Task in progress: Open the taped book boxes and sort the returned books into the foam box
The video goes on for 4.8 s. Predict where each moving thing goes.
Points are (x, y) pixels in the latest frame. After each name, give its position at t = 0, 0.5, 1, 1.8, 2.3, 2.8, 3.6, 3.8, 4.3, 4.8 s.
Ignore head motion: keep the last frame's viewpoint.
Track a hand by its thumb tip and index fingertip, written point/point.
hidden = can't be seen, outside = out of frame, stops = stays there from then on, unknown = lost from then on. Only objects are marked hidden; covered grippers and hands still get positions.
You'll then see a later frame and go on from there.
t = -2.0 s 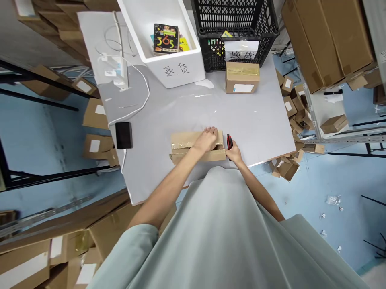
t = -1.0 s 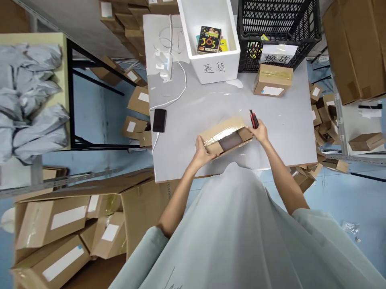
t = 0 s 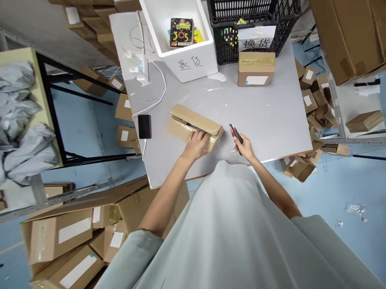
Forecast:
long taped cardboard box: (195, 128) (197, 129) (196, 128) (196, 127) (196, 128) (196, 128) (201, 142) (200, 141) (199, 134) (216, 146)
red and black utility knife: (236, 135) (234, 142) (233, 139) (234, 138) (233, 137) (250, 138) (243, 146) stops
left hand: (206, 152)/(211, 135) (214, 147)/(214, 132) (215, 146)/(214, 131) (215, 147)/(214, 131) (216, 146)/(214, 131) (211, 148)/(210, 141) (201, 155)/(196, 149) (188, 159)/(173, 145) (180, 139)/(181, 132) (196, 132)/(196, 135)
right hand: (233, 136)/(233, 137) (227, 146)/(226, 137) (225, 142)/(226, 134) (226, 141)/(226, 134) (224, 143)/(224, 135) (249, 142)/(249, 138) (219, 128)/(215, 117) (217, 127)/(218, 114) (218, 132)/(218, 125) (230, 128)/(230, 129)

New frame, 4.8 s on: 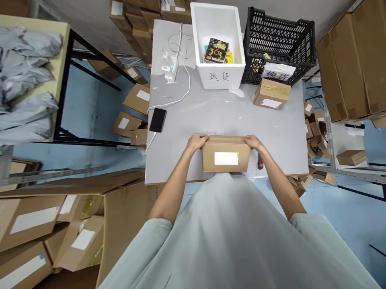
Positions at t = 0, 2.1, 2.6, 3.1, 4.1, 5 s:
long taped cardboard box: (226, 153) (226, 133) (225, 140) stops
red and black utility knife: (260, 161) (260, 161) (262, 157) (259, 140) (192, 138) (247, 135)
left hand: (212, 137)/(209, 139) (205, 132)/(204, 132) (208, 143)/(205, 142) (208, 144)/(203, 137) stops
right hand: (241, 139)/(241, 140) (243, 129)/(241, 133) (254, 150)/(258, 150) (258, 143)/(262, 140) (215, 139)/(214, 139) (248, 138)/(244, 140)

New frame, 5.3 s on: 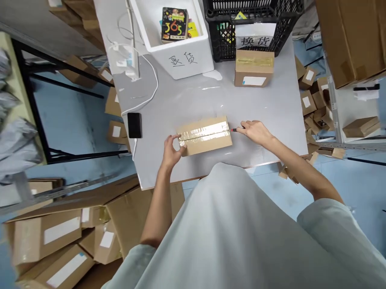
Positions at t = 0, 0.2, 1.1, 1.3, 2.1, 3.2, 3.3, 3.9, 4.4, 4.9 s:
red and black utility knife: (238, 129) (239, 130) (239, 131) (239, 133) (240, 132) (240, 133) (240, 132) (241, 140) (241, 129) (240, 128)
left hand: (187, 146)/(181, 135) (207, 137)/(202, 120) (217, 135)/(214, 118) stops
right hand: (245, 129)/(239, 132) (245, 131)/(240, 133) (233, 136)/(233, 133) (232, 138)/(231, 135) (234, 137)/(234, 134) (233, 137)/(233, 134) (233, 137)/(233, 134) (237, 145)/(235, 141) (234, 133)/(234, 130) (233, 133)/(232, 130)

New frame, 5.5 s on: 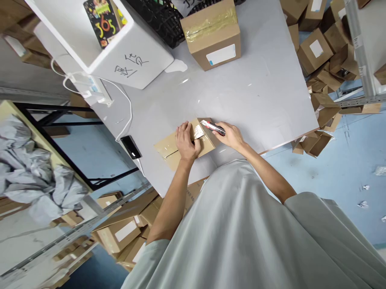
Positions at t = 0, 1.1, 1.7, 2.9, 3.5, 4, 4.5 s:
long taped cardboard box: (185, 143) (186, 142) (183, 142) (186, 146) (185, 147) (165, 157) (170, 153)
red and black utility knife: (214, 128) (221, 163) (221, 136) (225, 141) (208, 132) (184, 120) (205, 146)
left hand: (198, 138)/(191, 123) (198, 137)/(191, 121) (195, 137)/(195, 124) (217, 153)/(204, 138) (165, 159)/(170, 161) (184, 161)/(185, 155) (183, 150)/(181, 131)
right hand: (214, 131)/(213, 126) (224, 163)/(222, 160) (222, 141)/(221, 134) (227, 145)/(223, 138) (197, 134)/(206, 134) (177, 132)/(186, 128) (206, 153)/(204, 142)

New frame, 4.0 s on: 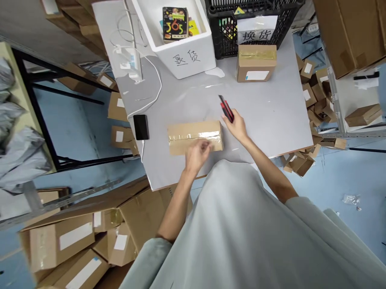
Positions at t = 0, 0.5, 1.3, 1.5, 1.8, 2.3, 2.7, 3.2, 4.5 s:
long taped cardboard box: (195, 137) (199, 136) (198, 136) (198, 136) (198, 136) (195, 139) (195, 138) (196, 137) (204, 134)
red and black utility knife: (226, 109) (230, 137) (225, 136) (227, 145) (232, 141) (231, 137) (230, 140) (231, 147) hidden
left hand: (210, 145)/(210, 141) (209, 137)/(211, 120) (211, 136)/(210, 122) (210, 134)/(210, 121) (203, 128)/(202, 120) (216, 150)/(214, 137) (215, 151)/(212, 139) (215, 149)/(213, 141) (203, 152)/(207, 153)
right hand: (219, 116)/(223, 117) (230, 143)/(228, 134) (225, 142)/(224, 132) (228, 149)/(224, 140) (232, 147)/(230, 137) (232, 142)/(229, 132) (233, 145)/(228, 135) (233, 152)/(229, 142) (223, 108)/(224, 106)

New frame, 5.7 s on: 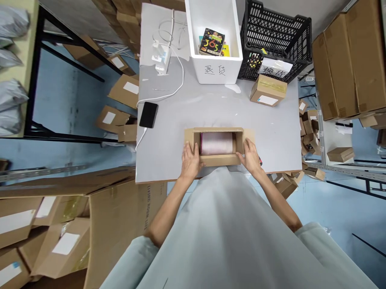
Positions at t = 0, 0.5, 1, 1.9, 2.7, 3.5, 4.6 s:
long taped cardboard box: (218, 146) (214, 148) (214, 148) (214, 148) (240, 147) (302, 135) (287, 135)
pink book: (217, 144) (216, 143) (218, 147) (228, 141) (208, 140) (259, 143) (230, 148)
translucent white wrapping sheet: (217, 144) (216, 143) (218, 147) (230, 143) (210, 141) (260, 144) (216, 155)
left hand: (205, 161)/(197, 142) (220, 150)/(212, 144) (214, 153)/(212, 143) (211, 144)/(211, 140) (199, 132)/(197, 135) (258, 133)/(249, 135) (207, 141)/(208, 144)

